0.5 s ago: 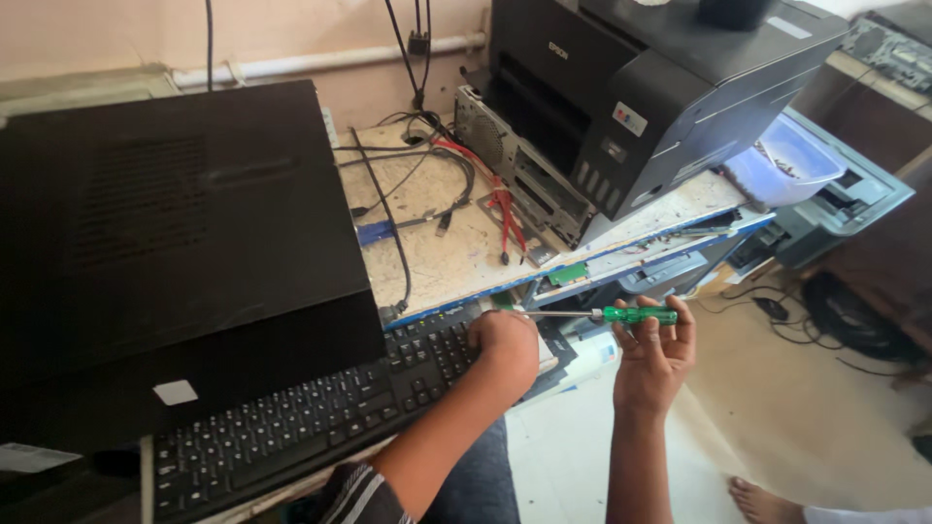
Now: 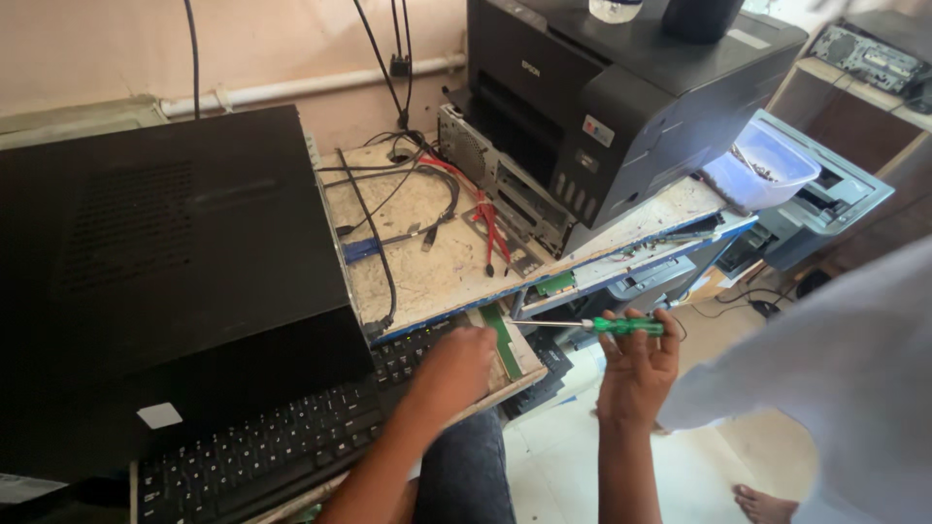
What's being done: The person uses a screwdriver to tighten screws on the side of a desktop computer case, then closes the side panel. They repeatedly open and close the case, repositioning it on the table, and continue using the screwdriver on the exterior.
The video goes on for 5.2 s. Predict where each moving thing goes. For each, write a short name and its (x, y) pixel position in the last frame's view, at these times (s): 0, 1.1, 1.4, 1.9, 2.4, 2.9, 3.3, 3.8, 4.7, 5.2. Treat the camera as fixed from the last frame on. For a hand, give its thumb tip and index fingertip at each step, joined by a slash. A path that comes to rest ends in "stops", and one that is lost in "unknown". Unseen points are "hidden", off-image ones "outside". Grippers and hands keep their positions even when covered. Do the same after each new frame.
green-handled screwdriver: (597, 325) (539, 352) (540, 351) (530, 339) (478, 262) (453, 241) (453, 238) (452, 243) stops
left hand: (486, 356)/(485, 351) (445, 375)/(429, 361) (446, 372)/(429, 361) (458, 371)/(438, 365) (382, 336)/(337, 318) (360, 303)/(328, 277) (360, 297)/(333, 274) (353, 300)/(330, 274) stops
right hand: (641, 334)/(657, 313) (585, 353)/(603, 324) (586, 352)/(605, 323) (551, 329)/(576, 301) (504, 253)/(531, 230) (476, 226)/(518, 199) (487, 226)/(519, 198) (505, 224)/(516, 192) (509, 234)/(513, 201) (517, 240)/(517, 207)

